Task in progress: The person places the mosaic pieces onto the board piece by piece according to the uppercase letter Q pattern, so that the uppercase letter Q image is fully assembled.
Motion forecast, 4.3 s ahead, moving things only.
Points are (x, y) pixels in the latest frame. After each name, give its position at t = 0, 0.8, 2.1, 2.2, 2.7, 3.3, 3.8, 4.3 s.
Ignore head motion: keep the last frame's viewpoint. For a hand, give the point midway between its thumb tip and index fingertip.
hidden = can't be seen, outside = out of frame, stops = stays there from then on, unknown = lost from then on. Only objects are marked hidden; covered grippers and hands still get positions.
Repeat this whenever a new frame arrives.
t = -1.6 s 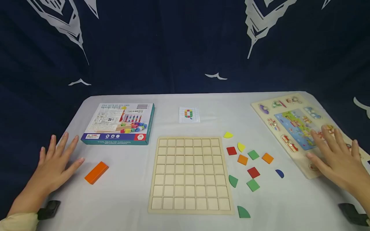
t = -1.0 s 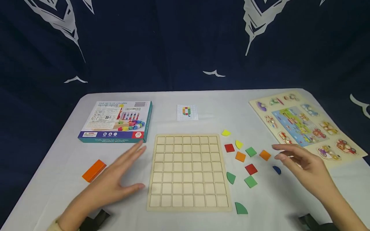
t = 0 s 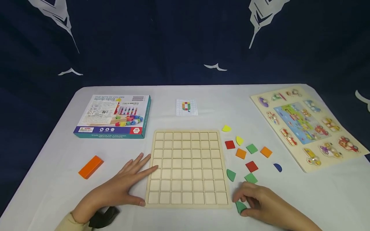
green quarter-circle tile: (241, 207) (237, 185) (197, 173) stops
right hand: (241, 209) (239, 184) (202, 173) (202, 173) (202, 170) (235, 164) (251, 183) (255, 184)

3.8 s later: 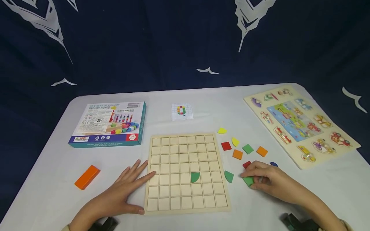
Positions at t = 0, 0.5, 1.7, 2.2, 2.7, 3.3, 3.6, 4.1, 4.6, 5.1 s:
green square tile: (249, 181) (250, 181) (195, 163) (195, 167) stops
green square tile: (247, 149) (247, 149) (247, 149) (247, 149) (247, 149) (247, 149) (248, 151) (250, 149) (248, 143) (217, 140)
right hand: (249, 183) (253, 184) (202, 160) (200, 165) (224, 152) (253, 145) (250, 148) (251, 150) (250, 140) (223, 137)

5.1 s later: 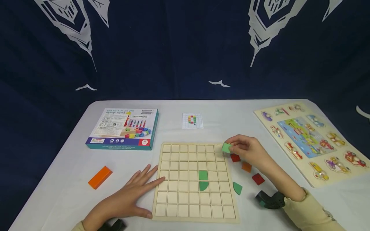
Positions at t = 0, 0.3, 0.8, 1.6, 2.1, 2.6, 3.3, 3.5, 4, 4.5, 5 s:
green square tile: (226, 148) (205, 159) (202, 165) stops
green quarter-circle tile: (237, 188) (237, 188) (237, 188) (237, 188) (236, 187) (237, 186) (238, 185) (236, 180) (197, 174) (185, 180) (184, 185)
right hand: (232, 147) (211, 157) (209, 164) (237, 174) (240, 189) (240, 187) (243, 185) (239, 177) (200, 170) (187, 176) (186, 181)

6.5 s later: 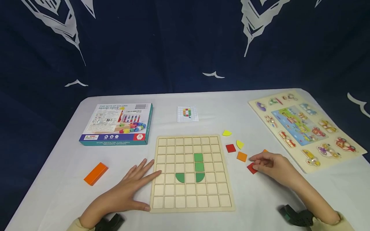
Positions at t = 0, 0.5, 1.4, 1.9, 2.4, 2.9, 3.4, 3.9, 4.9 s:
red square tile: (253, 168) (253, 168) (231, 165) (192, 172) (190, 177) stops
orange square tile: (242, 157) (242, 157) (242, 157) (242, 157) (242, 157) (242, 157) (242, 157) (241, 157) (184, 159)
right hand: (255, 163) (256, 170) (237, 164) (199, 170) (197, 176) (201, 170) (242, 151) (245, 157) (192, 156)

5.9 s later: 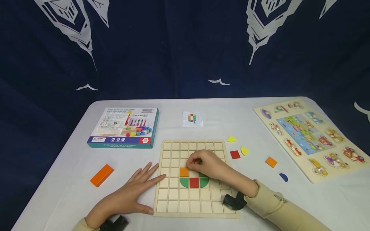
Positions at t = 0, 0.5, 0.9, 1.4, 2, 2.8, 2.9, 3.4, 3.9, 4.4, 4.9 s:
orange square tile: (271, 162) (271, 162) (271, 162) (268, 162) (265, 161) (263, 162) (259, 159) (206, 153) (184, 158) (184, 162) (184, 163)
right hand: (192, 168) (239, 151) (267, 151) (269, 161) (267, 162) (265, 159) (262, 156) (213, 151) (191, 155) (190, 160) (190, 160)

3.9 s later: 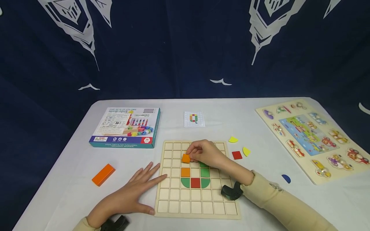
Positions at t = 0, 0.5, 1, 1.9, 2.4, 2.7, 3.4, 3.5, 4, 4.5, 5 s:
yellow quarter-circle tile: (246, 151) (246, 151) (246, 151) (246, 151) (243, 151) (243, 151) (247, 151) (248, 151) (247, 149) (198, 146) (186, 155)
right hand: (193, 156) (192, 160) (191, 160) (253, 144) (248, 152) (246, 151) (249, 152) (249, 152) (248, 149) (205, 144) (192, 152)

